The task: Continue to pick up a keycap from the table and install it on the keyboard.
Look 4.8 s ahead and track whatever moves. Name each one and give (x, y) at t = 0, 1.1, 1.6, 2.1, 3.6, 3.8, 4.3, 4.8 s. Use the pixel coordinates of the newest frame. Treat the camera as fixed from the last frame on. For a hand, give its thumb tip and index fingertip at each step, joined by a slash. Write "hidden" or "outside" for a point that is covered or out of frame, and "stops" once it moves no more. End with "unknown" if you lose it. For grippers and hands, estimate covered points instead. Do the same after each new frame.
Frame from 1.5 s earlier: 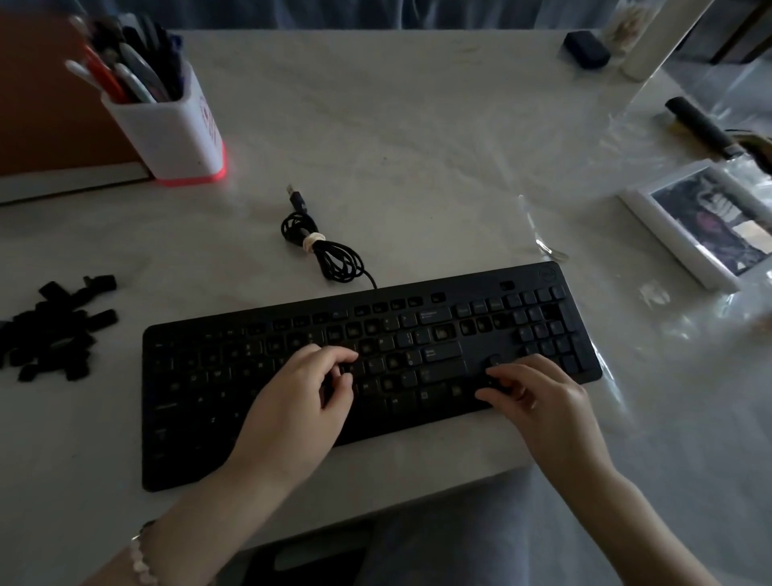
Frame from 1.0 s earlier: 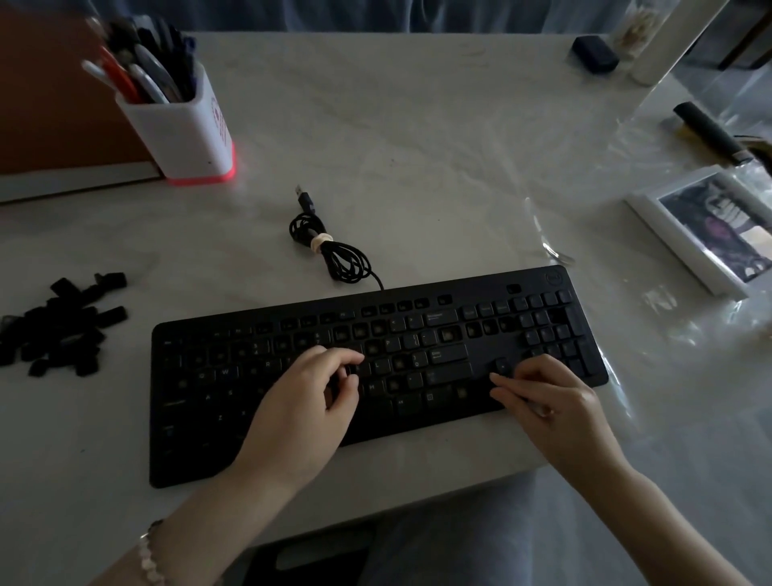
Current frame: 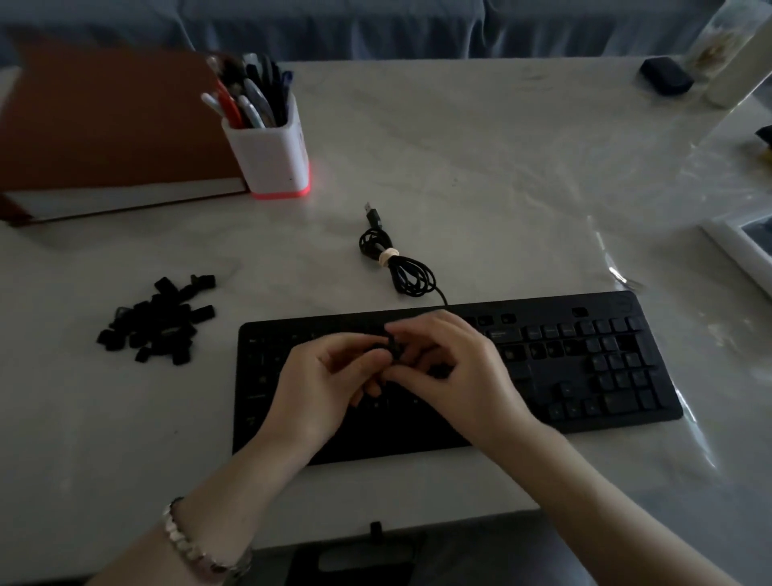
small black keycap: (376, 529) (371, 529) (331, 351) (334, 349) (374, 398) (381, 404) (409, 323) (390, 325)
black keycap with white symbol: (393, 348) (399, 375) (410, 378) hidden hidden hidden hidden hidden
left hand: (390, 348)/(397, 345) (388, 560)/(389, 538) (340, 355)/(345, 328) (360, 363)/(353, 342) (373, 398)/(378, 394) (383, 398)/(384, 400) (354, 330)/(355, 310) (380, 310)/(374, 302)
right hand: (384, 371)/(381, 329) (385, 382)/(383, 368) (397, 364)/(385, 360) (365, 367)/(344, 352) (372, 412)/(355, 383) (377, 418)/(365, 397) (404, 325)/(402, 311) (391, 322)/(387, 317)

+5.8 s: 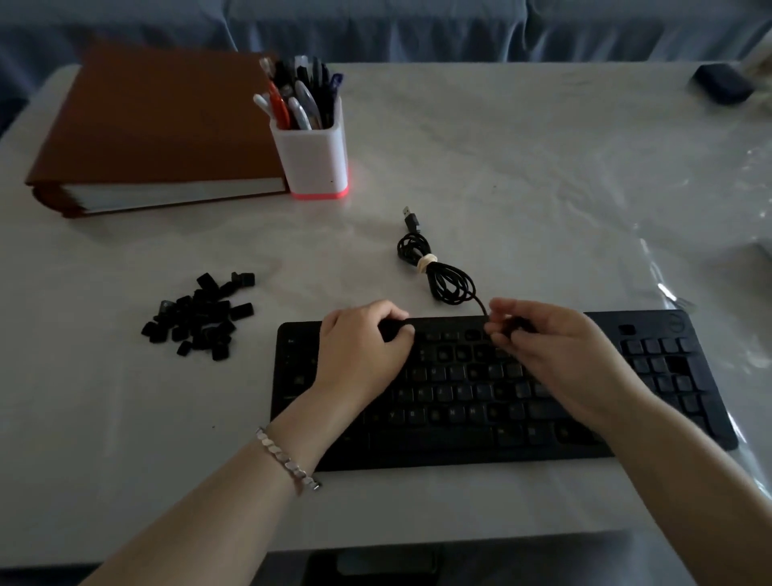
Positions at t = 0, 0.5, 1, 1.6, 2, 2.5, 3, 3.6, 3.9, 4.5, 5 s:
black keycap with white symbol: (519, 326) (470, 349) (464, 373) (604, 425) (582, 435) (571, 436) (569, 444) stops
left hand: (410, 316)/(411, 308) (478, 365)/(481, 306) (482, 394)/(480, 350) (436, 391)/(432, 344) (440, 393)/(442, 347) (442, 391)/(438, 354) stops
right hand: (503, 336)/(482, 308) (481, 357)/(447, 328) (473, 393)/(451, 370) (580, 444)/(587, 404) (549, 446)/(580, 419) (547, 452)/(565, 425) (564, 445)/(556, 436) (568, 448)/(557, 438) (561, 444)/(556, 433) (572, 438)/(553, 433) (566, 452)/(560, 439)

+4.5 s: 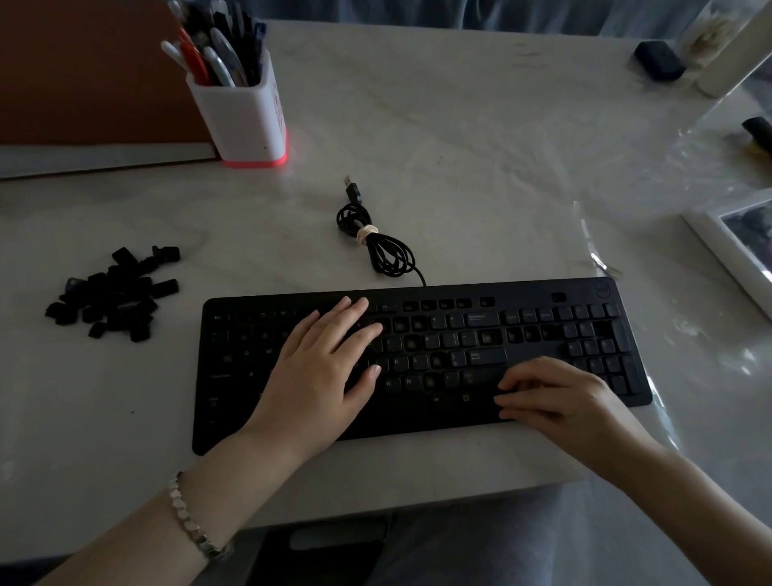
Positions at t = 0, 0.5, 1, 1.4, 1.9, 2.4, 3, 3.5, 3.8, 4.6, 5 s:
black keycap with white symbol: (503, 407) (505, 410) (501, 407) (503, 403) (506, 407) (503, 407) (533, 378) (517, 389) (504, 400) stops
left hand: (376, 363)/(377, 329) (377, 363)/(378, 330) (376, 363)/(377, 329) (376, 364)/(376, 331) (376, 365)/(377, 331) (377, 364)/(377, 331) (389, 346)/(384, 311) (399, 343)/(392, 309) stops
right hand: (501, 402)/(487, 399) (499, 416)/(494, 404) (499, 399)/(487, 404) (494, 403)/(491, 397) (502, 393)/(496, 397) (499, 401)/(491, 395) (530, 384)/(528, 374) (513, 405)/(501, 375) (506, 411)/(495, 386) stops

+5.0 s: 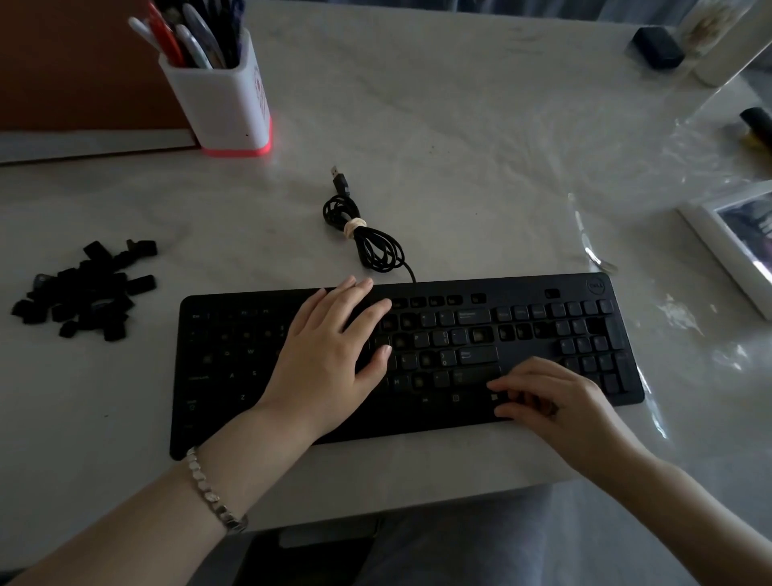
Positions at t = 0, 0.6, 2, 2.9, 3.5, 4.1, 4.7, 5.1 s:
left hand: (386, 340)/(382, 305) (385, 340)/(381, 304) (385, 340)/(382, 303) (446, 403)/(455, 375) (470, 401)/(466, 386) (464, 402)/(472, 385) (455, 401)/(469, 383) (453, 404)/(478, 391)
right hand: (494, 410)/(481, 387) (500, 405)/(486, 384) (481, 395)/(481, 391) (486, 413)/(487, 389) (497, 408)/(490, 385) (491, 405)/(484, 384) stops

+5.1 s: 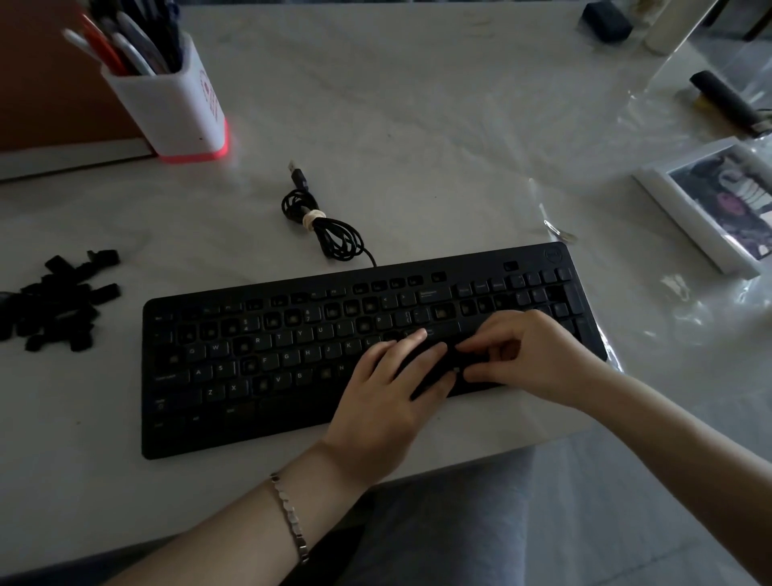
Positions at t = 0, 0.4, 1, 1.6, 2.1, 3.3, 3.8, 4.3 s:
black keycap with white symbol: (462, 360) (467, 363) (465, 364) (463, 359) (462, 372) (463, 368) (465, 365) (461, 376)
left hand: (420, 381)/(445, 367) (417, 385)/(451, 359) (423, 383)/(448, 366) (422, 380)/(446, 364) (421, 377)/(427, 355) (412, 381)/(427, 357) (412, 381)/(441, 362) (417, 384)/(440, 366)

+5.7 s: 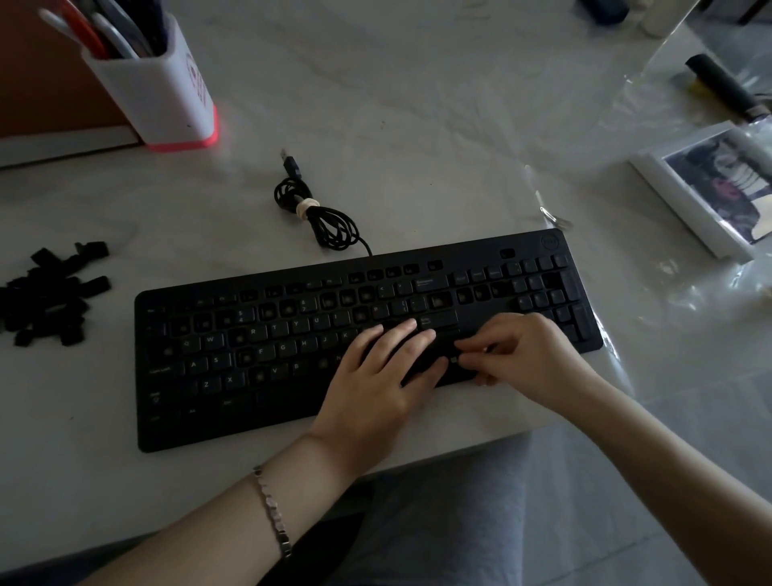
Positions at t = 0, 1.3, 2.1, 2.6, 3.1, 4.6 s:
black keycap with white symbol: (456, 358) (458, 352) (456, 351) (457, 351) (456, 350) (357, 283)
left hand: (412, 372)/(435, 353) (412, 377)/(443, 350) (409, 384)/(442, 351) (412, 383)/(445, 349) (414, 384)/(446, 350) (377, 293)/(378, 251)
right hand: (454, 359)/(450, 349) (453, 353)/(452, 349) (453, 355)/(451, 347) (455, 353)/(453, 347) (454, 351)/(451, 348) (534, 224)/(546, 220)

